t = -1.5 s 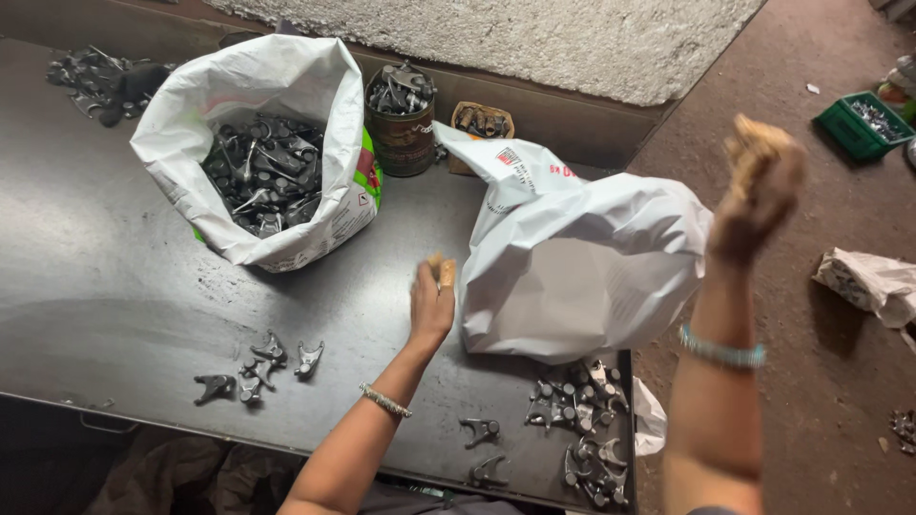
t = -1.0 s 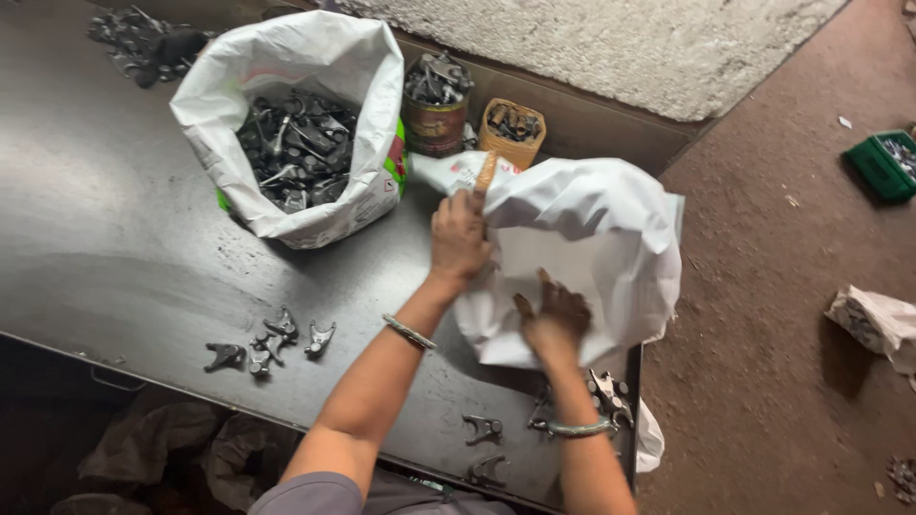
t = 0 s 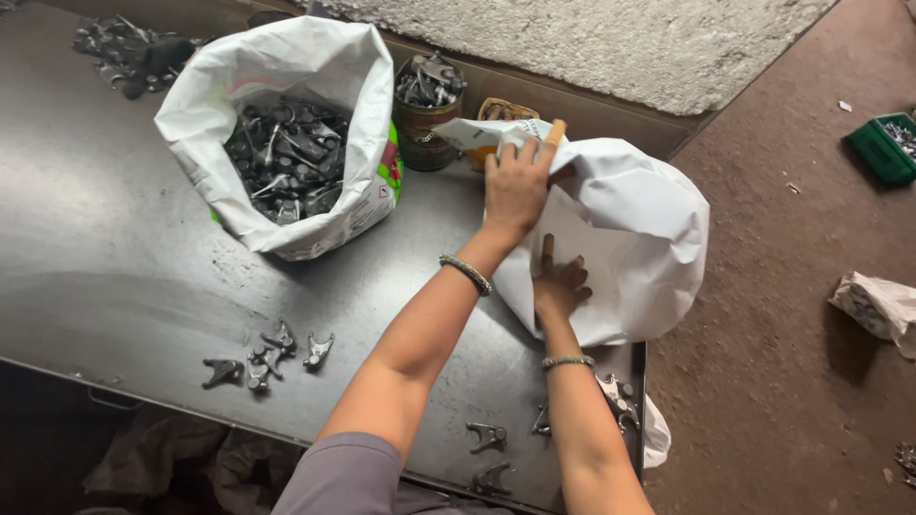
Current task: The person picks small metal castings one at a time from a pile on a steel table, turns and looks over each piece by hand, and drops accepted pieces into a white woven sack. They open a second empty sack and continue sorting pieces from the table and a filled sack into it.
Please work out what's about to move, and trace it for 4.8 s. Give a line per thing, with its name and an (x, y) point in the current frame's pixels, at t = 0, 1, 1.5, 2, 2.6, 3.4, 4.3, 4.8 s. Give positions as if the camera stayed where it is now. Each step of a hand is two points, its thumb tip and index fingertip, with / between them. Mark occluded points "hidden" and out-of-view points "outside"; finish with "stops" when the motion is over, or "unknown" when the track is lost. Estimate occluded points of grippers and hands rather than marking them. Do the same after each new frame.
white woven sack, nearly empty: (594, 236) (596, 216) (584, 274) (553, 264) (582, 243) (578, 263) (619, 271) (623, 217)
forked metal casting: (487, 438) (487, 438) (487, 438) (487, 438) (481, 430) (518, 376) (572, 211) (572, 211)
left hand: (543, 166)/(555, 127) (595, 166)/(640, 126) (418, 305)/(428, 234) (471, 341)/(431, 269) (467, 290)/(429, 229) (478, 321)/(440, 267) (501, 263)/(503, 225) (474, 181)/(486, 142)
right hand: (538, 259)/(551, 225) (483, 216)/(497, 194) (518, 274)/(531, 248) (486, 299)/(505, 265) (489, 438)/(502, 408) (543, 379)/(524, 353) (515, 337)/(553, 283) (532, 283)/(550, 252)

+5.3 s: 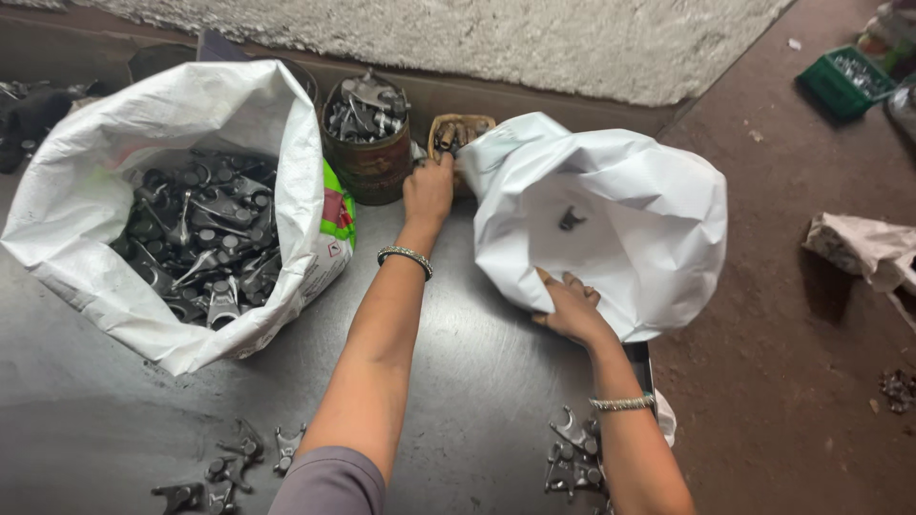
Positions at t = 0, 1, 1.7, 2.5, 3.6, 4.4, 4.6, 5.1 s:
white woven sack, nearly empty: (598, 229) (609, 253) stops
forked metal casting: hidden outside (515, 455) (494, 425) (575, 213) stops
forked metal casting: (288, 449) (288, 449) (441, 426) hidden (469, 435) (456, 475) (472, 461) (545, 322)
forked metal casting: (243, 443) (243, 443) (421, 392) (444, 384) stops
forked metal casting: (228, 471) (228, 471) (415, 421) hidden hidden hidden hidden (433, 411)
forked metal casting: (220, 499) (220, 499) (415, 444) hidden (445, 430) stops
forked metal casting: (179, 498) (201, 503) (462, 463) (436, 425) (427, 406) (449, 421) (452, 419) hidden
left hand: (449, 166)/(447, 158) outside/(208, 435) (404, 459)/(411, 384) (465, 438)/(461, 405) (443, 408)/(432, 386) (451, 412)/(451, 400) (449, 408)/(452, 397) (411, 403)/(394, 382)
right hand: (533, 323)/(534, 270) outside (491, 447)/(496, 421) (518, 408)/(500, 408) (488, 422)/(488, 388) (497, 398)/(481, 375) (483, 399)/(485, 390) (478, 369)/(479, 347)

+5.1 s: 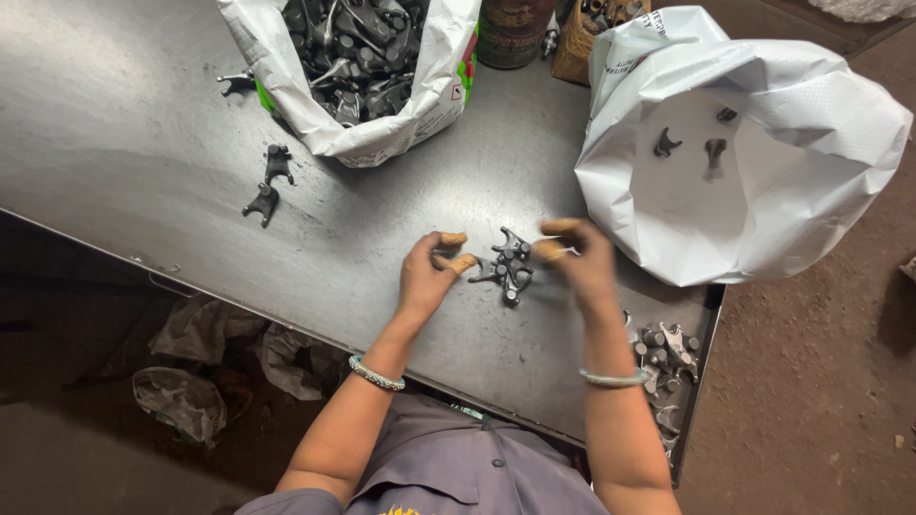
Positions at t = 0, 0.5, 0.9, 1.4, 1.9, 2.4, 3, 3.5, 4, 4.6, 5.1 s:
forked metal casting: (512, 245) (557, 264) (556, 255) (557, 251) (565, 247) (560, 259) (629, 212) (666, 119) stops
forked metal casting: (494, 273) (494, 273) (494, 273) (494, 273) (494, 273) (494, 273) (494, 273) (540, 260) (553, 261) (552, 265) (538, 260)
forked metal casting: (262, 203) (256, 187) (322, 194) (464, 281) (464, 281) (464, 281) (464, 281) (464, 281) (486, 274) (511, 277) (506, 283)
forked metal casting: (278, 163) (278, 163) (325, 172) (477, 253) stops
forked metal casting: (236, 83) (236, 83) (236, 83) (238, 66) (258, 130) (348, 199) (271, 117) (357, 215) (476, 256) (488, 228) (488, 228)
forked metal casting: hidden hidden hidden hidden (271, 118) (282, 133) (275, 127) (354, 218) hidden hidden hidden
left hand: (471, 258)/(461, 235) (291, 211)/(239, 138) (346, 213)/(349, 161) (243, 98)/(226, 35) (270, 137)/(262, 131) (361, 204)/(356, 184) (288, 132)/(262, 88) (375, 229)/(360, 194) (496, 276)/(479, 228) (517, 262)/(517, 254) (512, 259)/(512, 255)
right hand: (542, 248)/(548, 230) (563, 285)/(571, 259) (566, 271)/(575, 243) (559, 272)/(572, 241) (559, 254)/(576, 225) (584, 261)/(558, 248) (623, 232)/(622, 209) (538, 261)/(548, 238) (546, 273)/(561, 246) (562, 276)/(566, 244) (544, 274)/(538, 267)

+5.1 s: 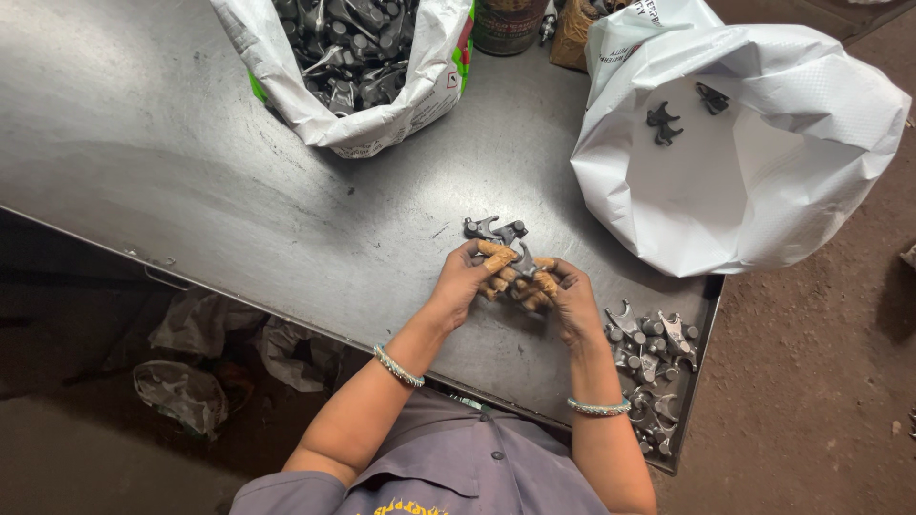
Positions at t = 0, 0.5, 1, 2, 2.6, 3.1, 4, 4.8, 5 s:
forked metal casting: (521, 263) (715, 127) (715, 127) (715, 127) (715, 127) hidden hidden hidden hidden
forked metal casting: hidden (514, 276) (554, 257) (524, 276) (724, 115) hidden hidden hidden hidden
forked metal casting: (498, 280) (492, 263) (527, 279) stops
forked metal casting: (508, 232) (508, 232) (508, 232) (508, 232) (518, 226) (548, 245) (683, 146) stops
forked metal casting: hidden hidden (492, 253) (491, 254) (499, 250) (499, 250) (503, 237) (555, 267) (553, 274)
forked metal casting: hidden hidden hidden (196, 235) (209, 229) (382, 222) (473, 214) stops
forked metal casting: hidden hidden hidden (272, 145) (272, 145) (272, 145) (272, 145) (437, 231) (461, 238)
left hand: (504, 256)/(504, 252) (485, 272)/(478, 244) (492, 263)/(490, 237) (495, 268)/(496, 249) (232, 237)/(191, 209) (408, 241)/(383, 205) (297, 171)/(236, 124) (449, 247)/(437, 207) (471, 258)/(459, 217)
right hand: (537, 271)/(531, 264) (507, 266)/(512, 241) (542, 272)/(561, 244) (538, 273)/(535, 266) (518, 245)/(519, 214) (574, 242)/(556, 225) (482, 253)/(509, 220) (572, 268)/(571, 237) (569, 272)/(565, 245)

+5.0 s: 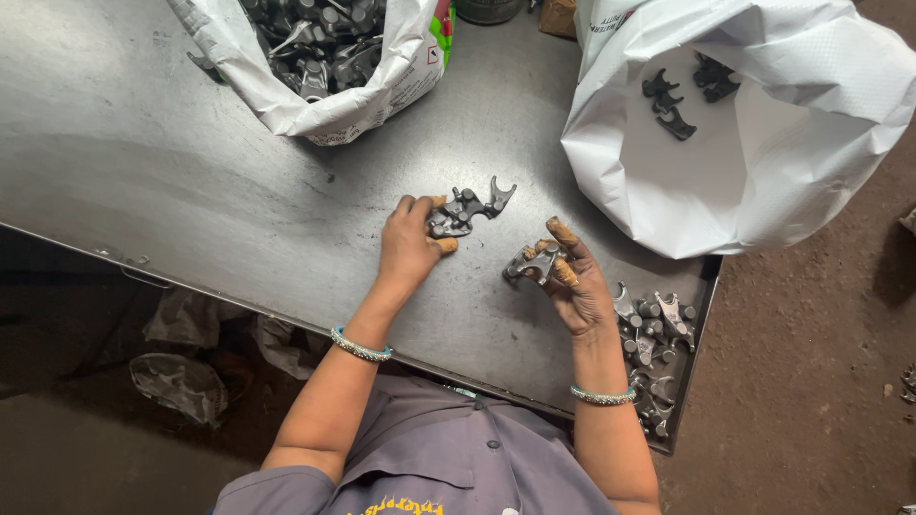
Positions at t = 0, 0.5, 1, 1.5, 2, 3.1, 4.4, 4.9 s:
forked metal casting: (514, 270) (514, 270) (536, 255) (531, 250) (576, 232) hidden hidden hidden
forked metal casting: (498, 197) (498, 197) (498, 197) (498, 197) (498, 197) (519, 255) (700, 130) (700, 130)
forked metal casting: (541, 262) (699, 103) (699, 103) (699, 103) hidden hidden hidden hidden
forked metal casting: (452, 212) (452, 212) (452, 212) (452, 212) (458, 211) (481, 212) (492, 223) (492, 222)
forked metal casting: (469, 203) (469, 203) (469, 203) (469, 203) (469, 203) (469, 203) (530, 233) (526, 254)
forked metal casting: (445, 226) (453, 232) (460, 231) (458, 230) (457, 227) (481, 243) stops
left hand: (456, 247)/(442, 204) (461, 250)/(447, 219) (483, 248)/(484, 225) (500, 251)/(504, 249) (481, 231)/(470, 208) (497, 257)/(503, 228) (482, 256)/(483, 218) (497, 259)/(492, 227)
right hand: (557, 261)/(554, 232) (576, 232)/(582, 206) (544, 270)/(557, 235) (542, 255)/(543, 227) (581, 222)/(575, 210) (547, 257)/(535, 238) (529, 251)/(536, 224) (552, 273)/(564, 236)

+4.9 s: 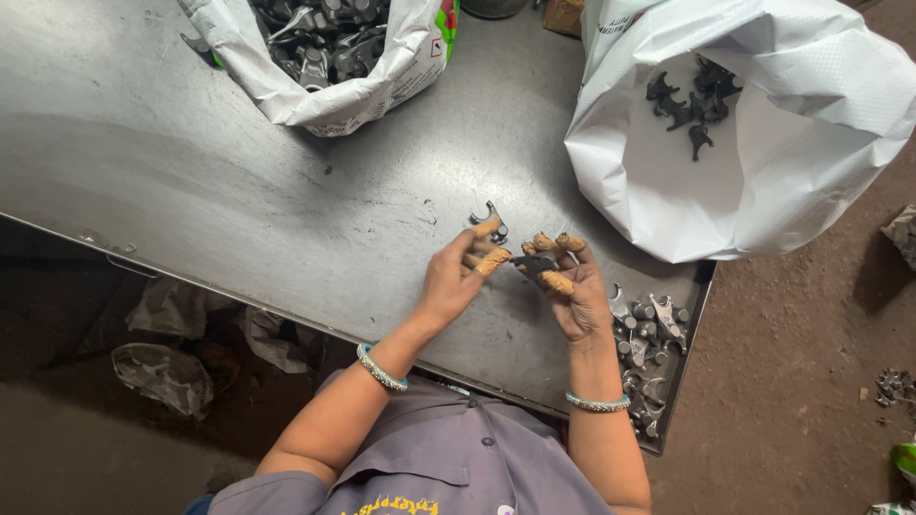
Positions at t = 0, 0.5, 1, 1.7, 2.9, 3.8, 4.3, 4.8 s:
forked metal casting: hidden (395, 291) (395, 291) (395, 291) (368, 297) (481, 233) (506, 214) (496, 223)
forked metal casting: hidden (511, 203) (511, 203) (511, 203) (511, 203) (522, 190) (545, 254) (529, 268)
left hand: (495, 261)/(492, 229) (507, 271)/(500, 258) (507, 272)/(501, 260) (512, 277)/(508, 269) (375, 316)/(384, 245) (480, 256)/(469, 203) (503, 234)/(501, 219) (499, 265)/(502, 260)
right hand: (550, 276)/(562, 240) (547, 278)/(551, 243) (548, 277)/(550, 246) (548, 286)/(548, 248) outside (509, 199)/(518, 174) (559, 265)/(582, 231) (549, 271)/(541, 261)

